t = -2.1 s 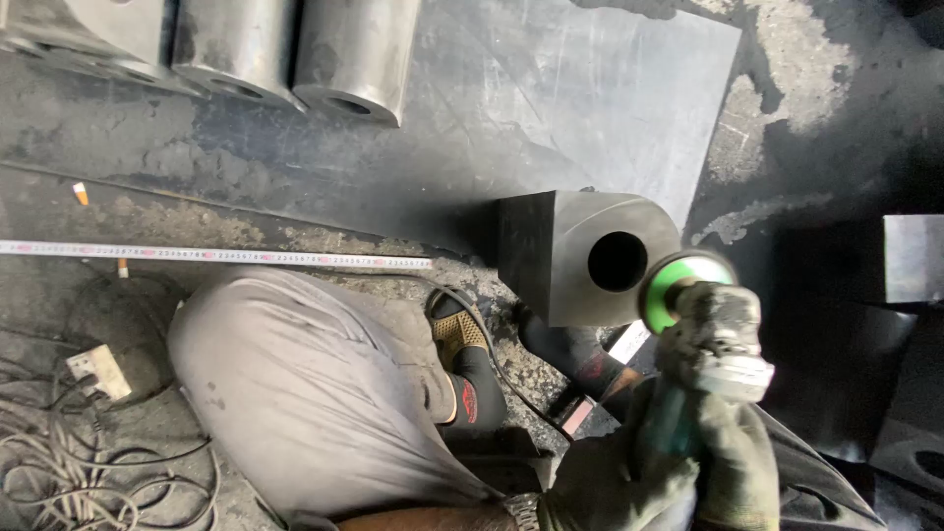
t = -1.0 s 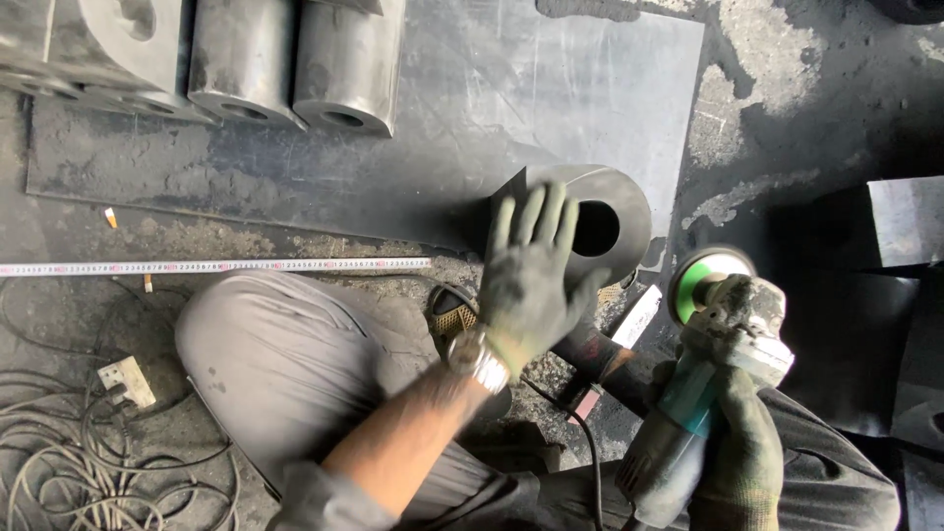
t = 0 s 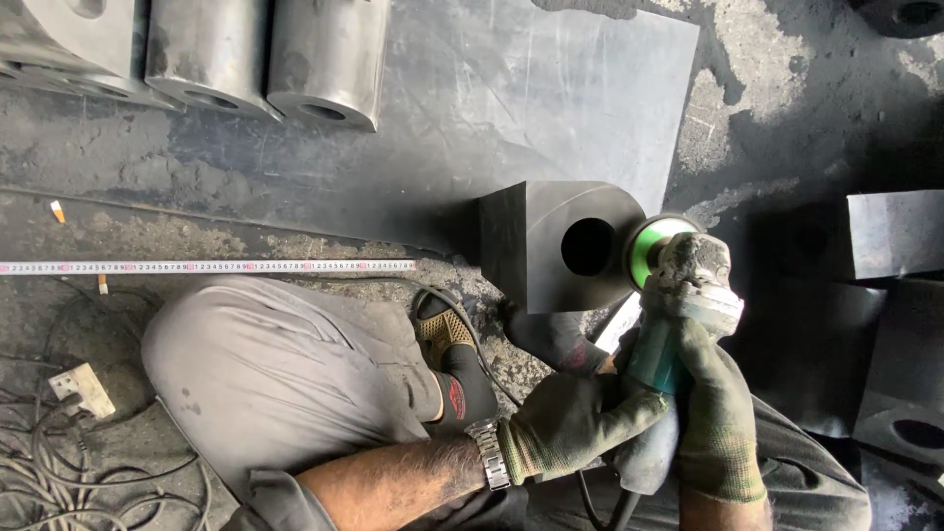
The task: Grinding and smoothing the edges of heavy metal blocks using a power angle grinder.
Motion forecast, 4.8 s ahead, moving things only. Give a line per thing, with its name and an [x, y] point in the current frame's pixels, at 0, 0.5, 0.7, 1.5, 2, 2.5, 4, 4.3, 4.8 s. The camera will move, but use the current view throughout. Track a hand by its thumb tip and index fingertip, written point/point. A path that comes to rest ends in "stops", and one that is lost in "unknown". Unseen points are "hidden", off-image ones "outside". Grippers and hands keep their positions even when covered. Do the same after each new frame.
teal angle grinder with green disc: [667, 336] [629, 311] [645, 313] [653, 317] [630, 299] [652, 307] [611, 300] [634, 310] [622, 307]
left hand: [652, 414]/[623, 414] [623, 384]/[621, 388] [631, 393]/[639, 384] [635, 391]/[637, 391] [619, 378]/[622, 371] [631, 392]/[648, 374] [612, 375]/[610, 394] [627, 381]/[625, 393] [617, 377]/[619, 383]
right hand: [694, 326]/[647, 320] [646, 296]/[606, 304] [668, 290]/[624, 294] [683, 296]/[634, 296] [655, 279]/[612, 281] [681, 285]/[634, 284] [619, 285]/[591, 296] [656, 290]/[617, 293] [641, 296]/[603, 297]

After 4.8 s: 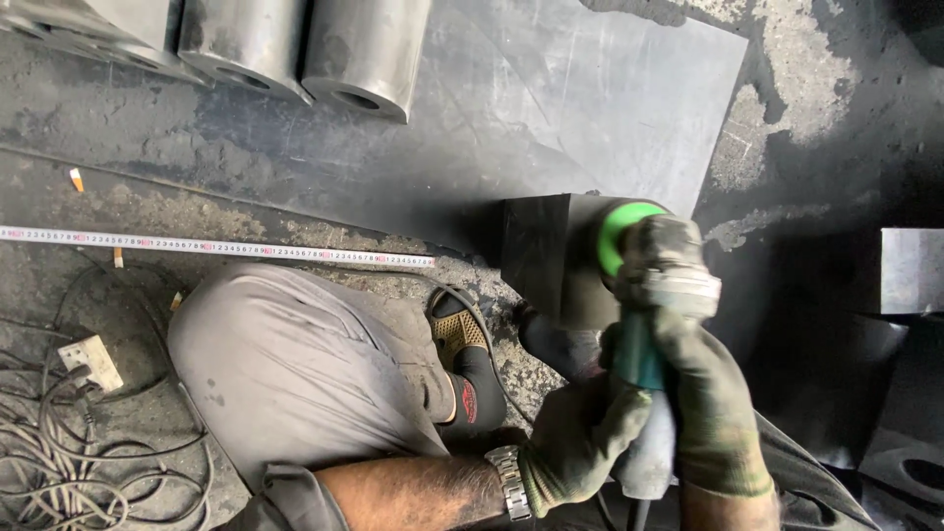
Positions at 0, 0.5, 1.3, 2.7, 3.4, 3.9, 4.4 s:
teal angle grinder with green disc: [652, 330] [683, 349] [642, 326] [666, 335] [648, 339] [674, 338] [704, 362]
left hand: [646, 403]/[645, 408] [662, 433]/[670, 420] [636, 398]/[633, 410] [656, 403]/[651, 419] [646, 424]/[646, 421] [660, 406]/[656, 421] [680, 448]/[681, 426]
right hand: [674, 322]/[630, 318] [720, 338]/[663, 334] [656, 313]/[617, 314] [694, 320]/[647, 318] [664, 342]/[628, 322] [700, 324]/[655, 314] [741, 350]/[696, 338]

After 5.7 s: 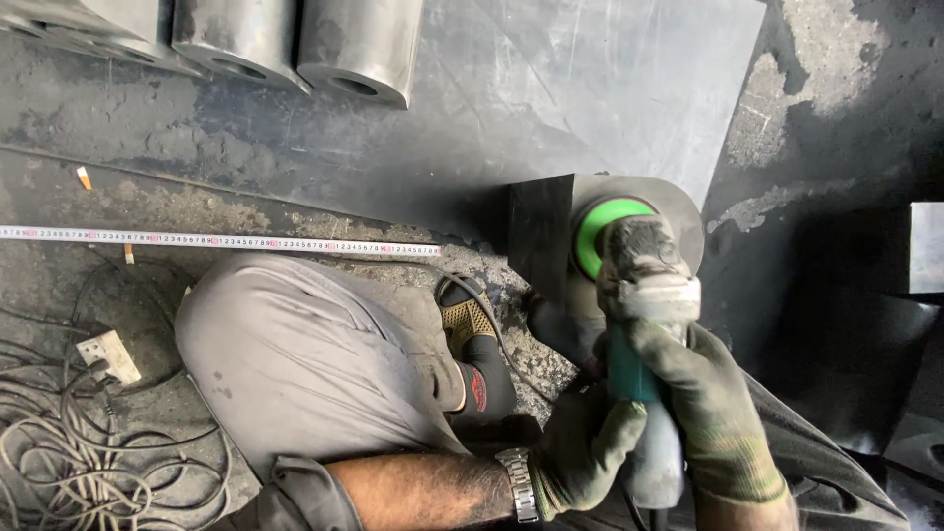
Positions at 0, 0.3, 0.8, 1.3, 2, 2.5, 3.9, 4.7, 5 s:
teal angle grinder with green disc: [643, 333] [644, 335] [663, 340] [655, 330] [741, 366] [788, 467] [798, 483] [741, 439] [625, 363]
D-shaped dark block with round bore: [605, 243] [605, 243] [605, 243] [605, 243] [605, 243] [617, 259] [646, 226] [510, 182] [576, 185]
left hand: [643, 410]/[644, 419] [642, 413]/[635, 432] [664, 411]/[652, 439] [655, 407]/[651, 428] [696, 408]/[653, 422] [726, 312]/[704, 220] [677, 280]/[653, 231] [436, 123]/[418, 135] [488, 139]/[478, 147]
right hand: [645, 331]/[624, 320] [644, 333]/[622, 329] [674, 337]/[638, 325] [662, 327]/[634, 324] [742, 368]/[689, 353] [864, 490]/[803, 433] [866, 518]/[795, 447] [761, 446]/[731, 412] [610, 372]/[608, 345]

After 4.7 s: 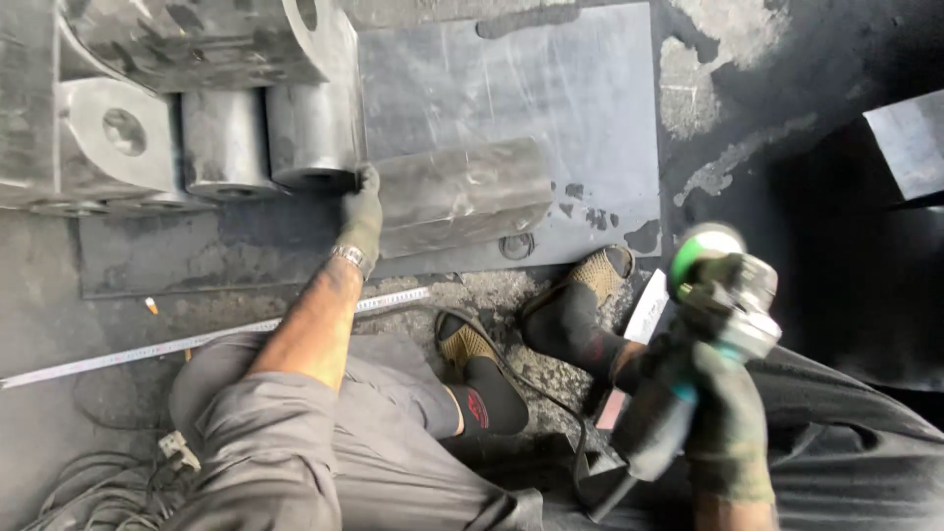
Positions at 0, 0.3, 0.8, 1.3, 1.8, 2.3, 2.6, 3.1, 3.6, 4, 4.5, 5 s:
teal angle grinder with green disc: [693, 354] [573, 317] [486, 316] [455, 312] [532, 300] [523, 301] [507, 300] [567, 283] [671, 270] [734, 322] [731, 334] [715, 348]
D-shaped dark block with round bore: [460, 198] [501, 178] [522, 168] [518, 171] [517, 171] [515, 171] [516, 169] [517, 170] [519, 170] [513, 172] [493, 172] [477, 136]
left hand: [377, 169]/[371, 184] [410, 165]/[412, 176] [440, 186]/[409, 192] [439, 195]/[403, 196] [437, 193]/[405, 195] [433, 191]/[400, 197] [431, 186]/[401, 193] [433, 187]/[409, 192] [435, 185]/[424, 165] [618, 205]/[632, 162] [587, 200]/[573, 194] [504, 152]/[474, 140]
right hand: [709, 353]/[682, 333] [559, 328]/[557, 305] [469, 326]/[472, 307] [432, 316]/[442, 304] [515, 294]/[519, 286] [509, 301]/[511, 289] [495, 304]/[490, 289] [553, 273]/[554, 269] [681, 248]/[673, 246] [757, 311]/[726, 292] [733, 334]/[714, 310] [718, 343]/[695, 324]

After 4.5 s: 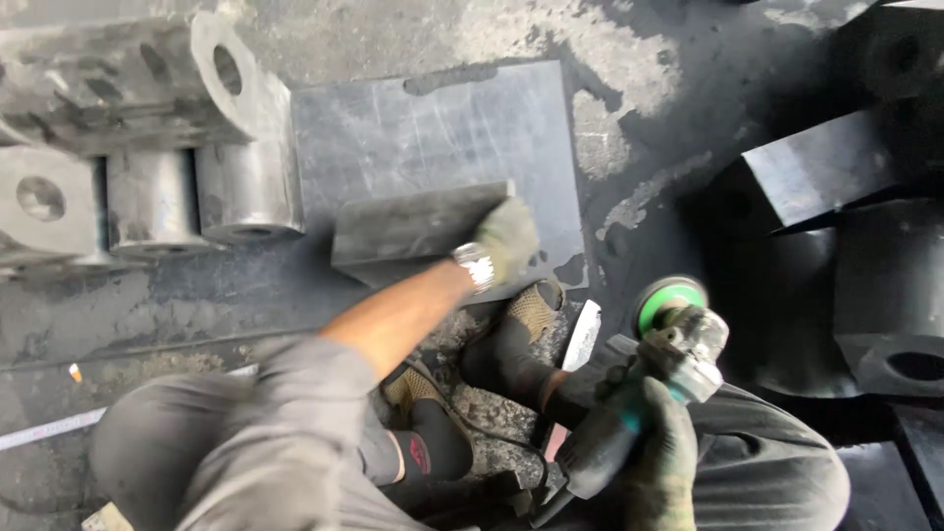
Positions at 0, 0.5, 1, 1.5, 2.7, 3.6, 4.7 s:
teal angle grinder with green disc: [652, 386] [641, 401] [618, 383] [599, 379] [485, 413] [509, 409] [523, 385]
D-shaped dark block with round bore: [428, 233] [398, 217] [385, 229] [419, 230] [441, 258] stops
left hand: [522, 251]/[509, 246] [420, 231]/[387, 224] [418, 272]/[388, 234] [452, 279]/[412, 265] [468, 485]/[486, 483] [504, 476]/[508, 486] [509, 466]/[514, 442]
right hand: [652, 389]/[637, 362] [641, 397]/[622, 377] [626, 385]/[608, 364] [607, 376]/[595, 350] [482, 413]/[476, 408] [501, 406]/[498, 392] [531, 409]/[538, 372]

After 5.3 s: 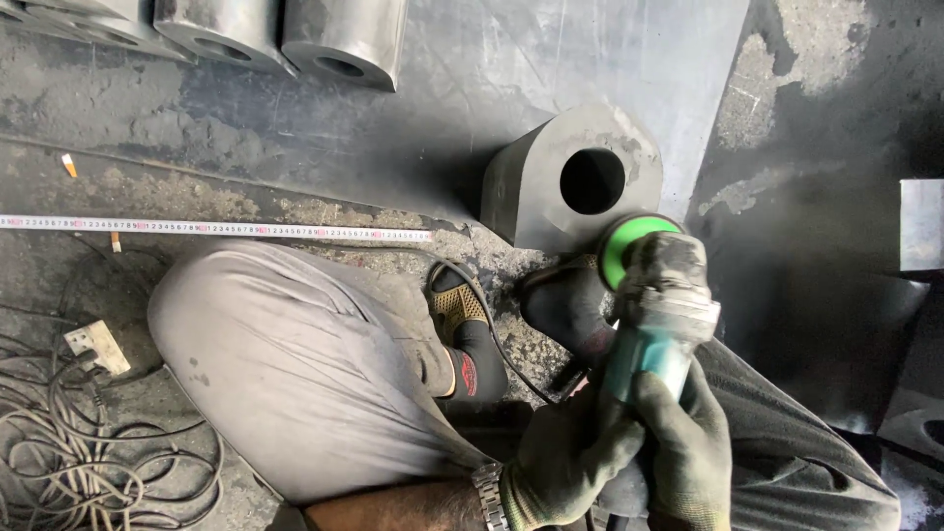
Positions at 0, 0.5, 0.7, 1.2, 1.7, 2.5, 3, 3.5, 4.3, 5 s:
teal angle grinder with green disc: [653, 351] [633, 345] [600, 339] [629, 335] [635, 342] [588, 310] [603, 343] [581, 335] [630, 334] [674, 361]
left hand: [639, 435]/[627, 429] [622, 433]/[617, 438] [602, 422]/[598, 418] [610, 417]/[608, 414] [613, 426]/[617, 400] [587, 399]/[586, 399] [598, 432]/[593, 417] [596, 419]/[596, 413] [614, 424]/[613, 397] [662, 447]/[657, 394]
right hand: [647, 383]/[655, 338] [629, 378]/[637, 334] [593, 380]/[606, 328] [625, 370]/[642, 323] [631, 374]/[643, 330] [579, 345]/[589, 299] [597, 377]/[610, 325] [571, 372]/[581, 315] [623, 360]/[639, 318] [673, 398]/[677, 354]

